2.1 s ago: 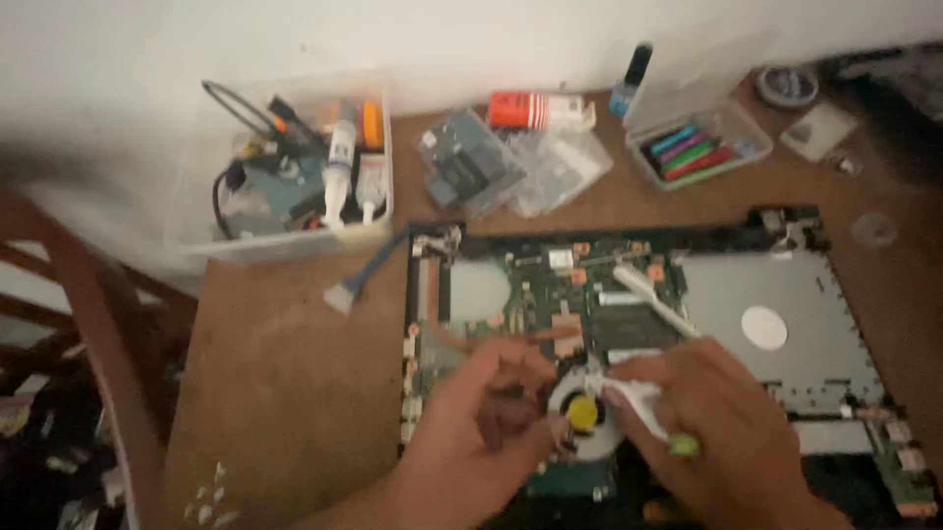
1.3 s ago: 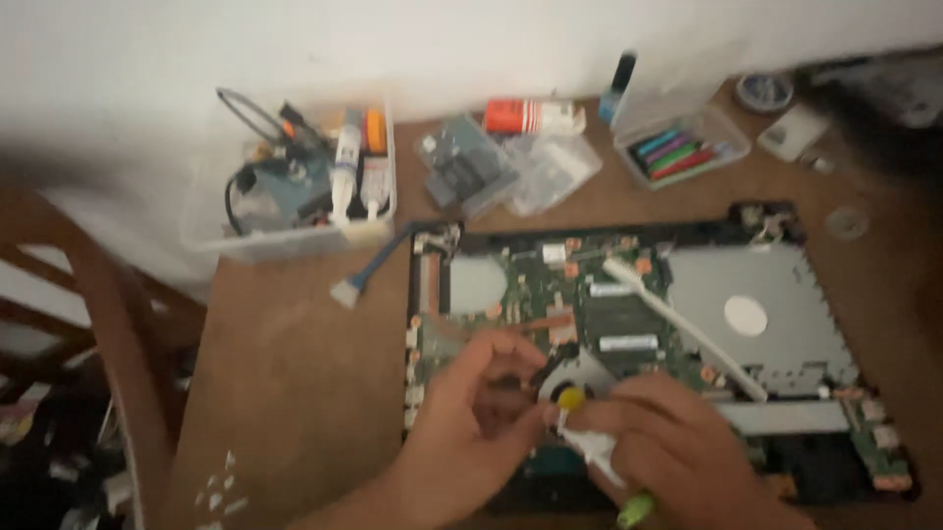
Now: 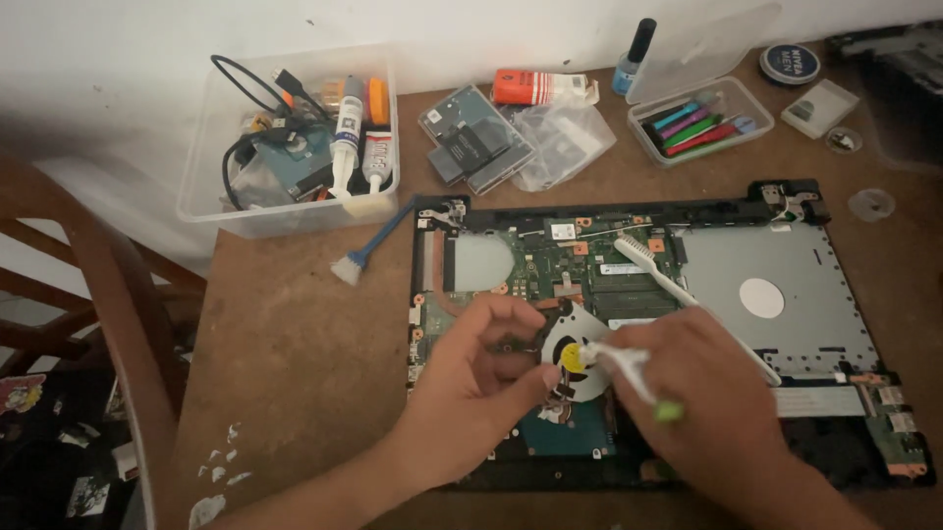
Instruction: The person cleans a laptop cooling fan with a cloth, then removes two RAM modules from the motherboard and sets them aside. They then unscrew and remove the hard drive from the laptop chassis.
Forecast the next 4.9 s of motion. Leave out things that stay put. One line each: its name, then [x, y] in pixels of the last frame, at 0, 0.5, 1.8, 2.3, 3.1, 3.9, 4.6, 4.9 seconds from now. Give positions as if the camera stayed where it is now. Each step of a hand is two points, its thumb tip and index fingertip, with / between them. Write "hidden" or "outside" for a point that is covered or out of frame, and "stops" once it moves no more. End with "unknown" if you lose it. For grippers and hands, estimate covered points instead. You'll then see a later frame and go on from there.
white cleaning cloth: [625, 364] [646, 369] [632, 388] [635, 382] [604, 394] [587, 392] [569, 383] [570, 382]
green-handled screwdriver: [669, 412] [715, 376] [679, 407] [689, 404] [662, 442] [626, 458] [597, 453] [596, 455]
right hand: [604, 367]/[606, 358] [619, 376]/[662, 387] [605, 387]/[649, 408] [603, 380]/[672, 405] [575, 390]/[641, 435] [560, 397]/[588, 404] [548, 377]/[591, 397] [550, 375]/[594, 404]

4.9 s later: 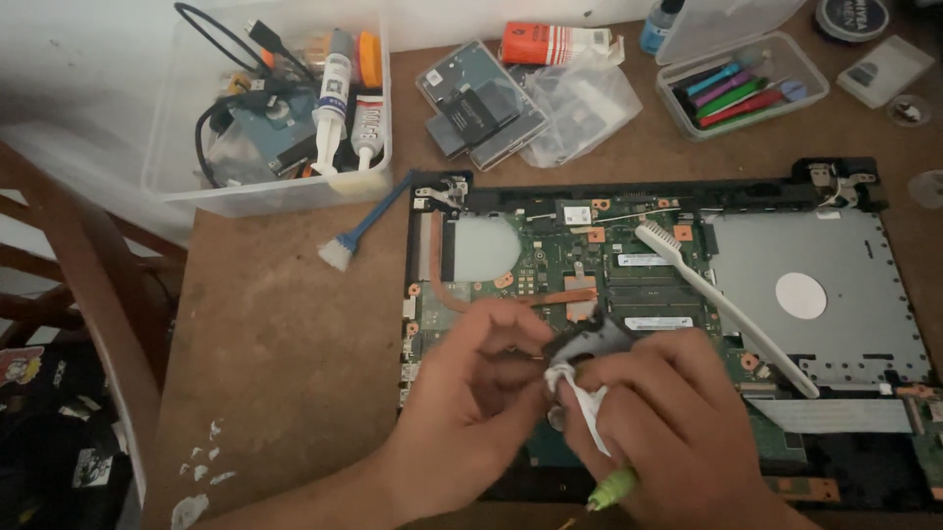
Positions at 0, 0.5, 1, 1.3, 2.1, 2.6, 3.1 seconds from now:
silver laptop cooling fan with yellow sticker: [589, 347] [591, 357] [591, 344] [537, 358] [498, 410] [549, 465] [581, 435]
white cleaning cloth: [582, 402] [614, 408] [752, 355] [750, 369] [740, 388] [681, 469] [690, 487]
green-handled screwdriver: [610, 490] [652, 478] [854, 414] [879, 343] [781, 423] [731, 465] [753, 494]
left hand: [553, 385]/[548, 342] [557, 379]/[539, 340] [545, 360]/[519, 324] [489, 363]/[503, 292] [464, 387]/[508, 338] [501, 412]/[553, 407] [533, 379]/[567, 439]
right hand: [560, 392]/[610, 431] [582, 392]/[617, 420] [702, 350]/[720, 348] [735, 297]/[749, 308] [733, 319]/[785, 358] [619, 463]/[596, 449] [607, 471]/[604, 484]

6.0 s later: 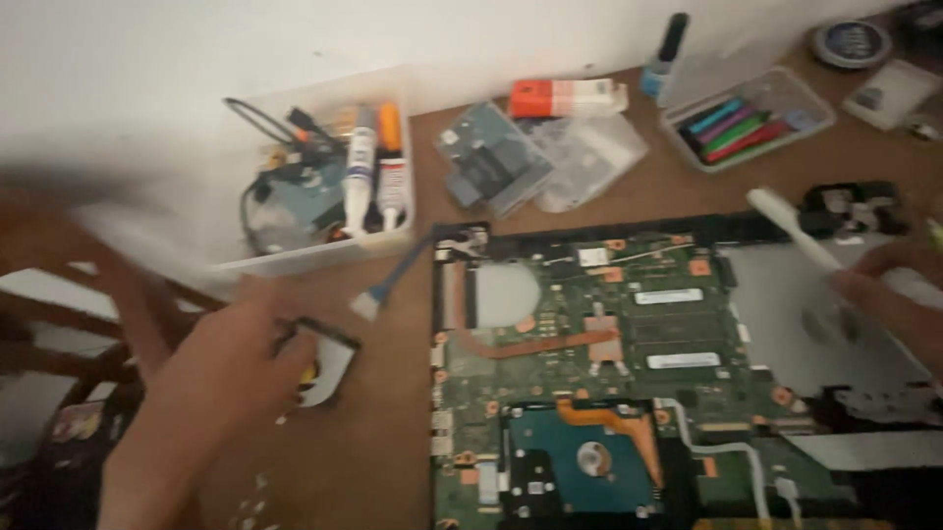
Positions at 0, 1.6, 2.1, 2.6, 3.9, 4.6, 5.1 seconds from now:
green-handled screwdriver: hidden hidden [824, 315] [827, 306] [942, 333] [879, 320] [837, 312]
white toothbrush: [832, 265] [812, 263] [827, 254] stops
green RAM module with white label: [682, 361] [682, 361] [682, 361] [682, 361] [721, 294] [622, 447] [613, 443]
left hand: [308, 338]/[284, 362] [574, 388]/[566, 357] [634, 393]/[638, 357] [630, 389]/[633, 357] [620, 374]/[628, 303] [561, 321]/[598, 292] [585, 339]/[630, 304]
right hand: [836, 276]/[855, 293] [824, 296]/[864, 293] [745, 354]/[790, 342] [744, 357]/[818, 342] [767, 326]/[781, 280] [704, 387]/[691, 397] [754, 301]/[813, 338]

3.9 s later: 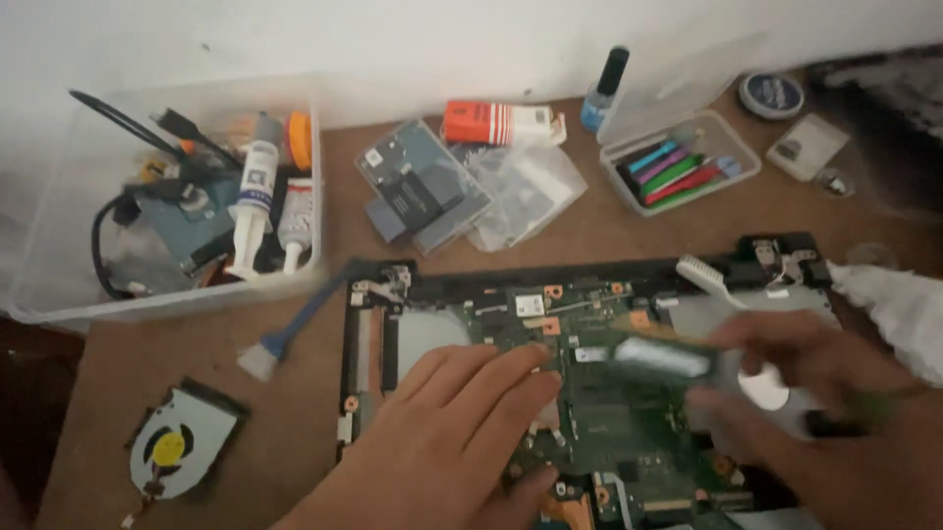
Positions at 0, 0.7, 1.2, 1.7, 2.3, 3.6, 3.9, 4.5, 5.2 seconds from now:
green-handled screwdriver: [872, 408] [816, 395] [777, 386] [754, 392] [729, 395] [838, 339] [899, 517] hidden hidden
green RAM module with white label: [662, 359] [557, 517] outside stops
green RAM module with white label: [597, 353] [597, 353] [597, 353] [597, 353] [609, 351] [621, 373] outside outside outside
left hand: [556, 468]/[565, 378] [489, 400]/[532, 364] [516, 424]/[568, 382] [541, 398]/[569, 354] [547, 404]/[563, 363] [568, 440]/[586, 332] outside outside outside
right hand: [704, 389]/[718, 340] [639, 438]/[627, 449] [693, 366]/[754, 414] [694, 368]/[748, 402] [694, 371]/[682, 384] [693, 380]/[782, 386] [775, 515]/[876, 498] outside outside

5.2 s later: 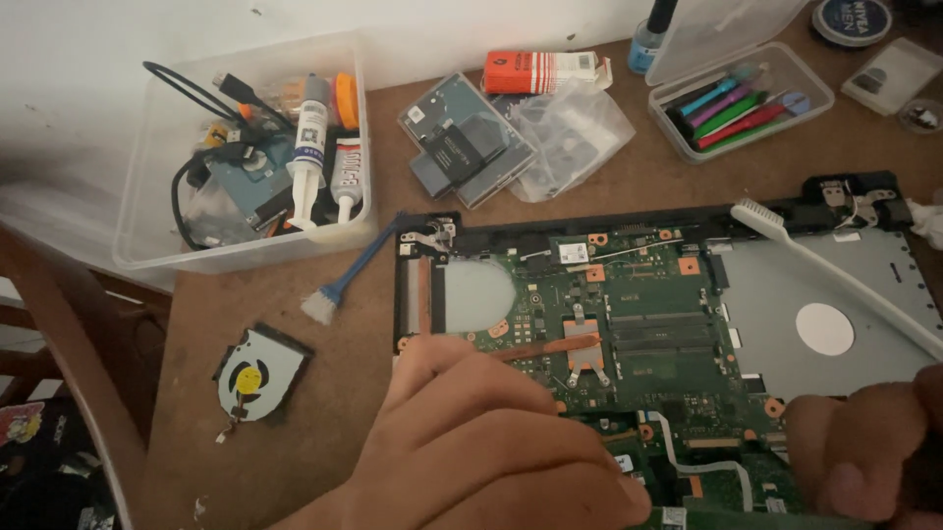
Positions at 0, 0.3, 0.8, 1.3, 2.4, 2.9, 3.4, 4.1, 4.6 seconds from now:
green RAM module with white label: [722, 521] [720, 522] [720, 523] [719, 519] [699, 472] [715, 483] [733, 477] [698, 419] [702, 353]
left hand: [599, 494]/[661, 477] [608, 500]/[660, 480] [604, 495]/[653, 485] [613, 493]/[655, 484] [614, 487]/[637, 434] outside/[622, 508] [592, 520]/[621, 513] [572, 482]/[599, 392] [594, 498]/[593, 425]
right hand: [892, 516]/[942, 473] [897, 524]/[936, 468] [876, 510]/[935, 466] [892, 516]/[922, 461] [813, 440]/[856, 442] [803, 490]/[769, 448] unknown

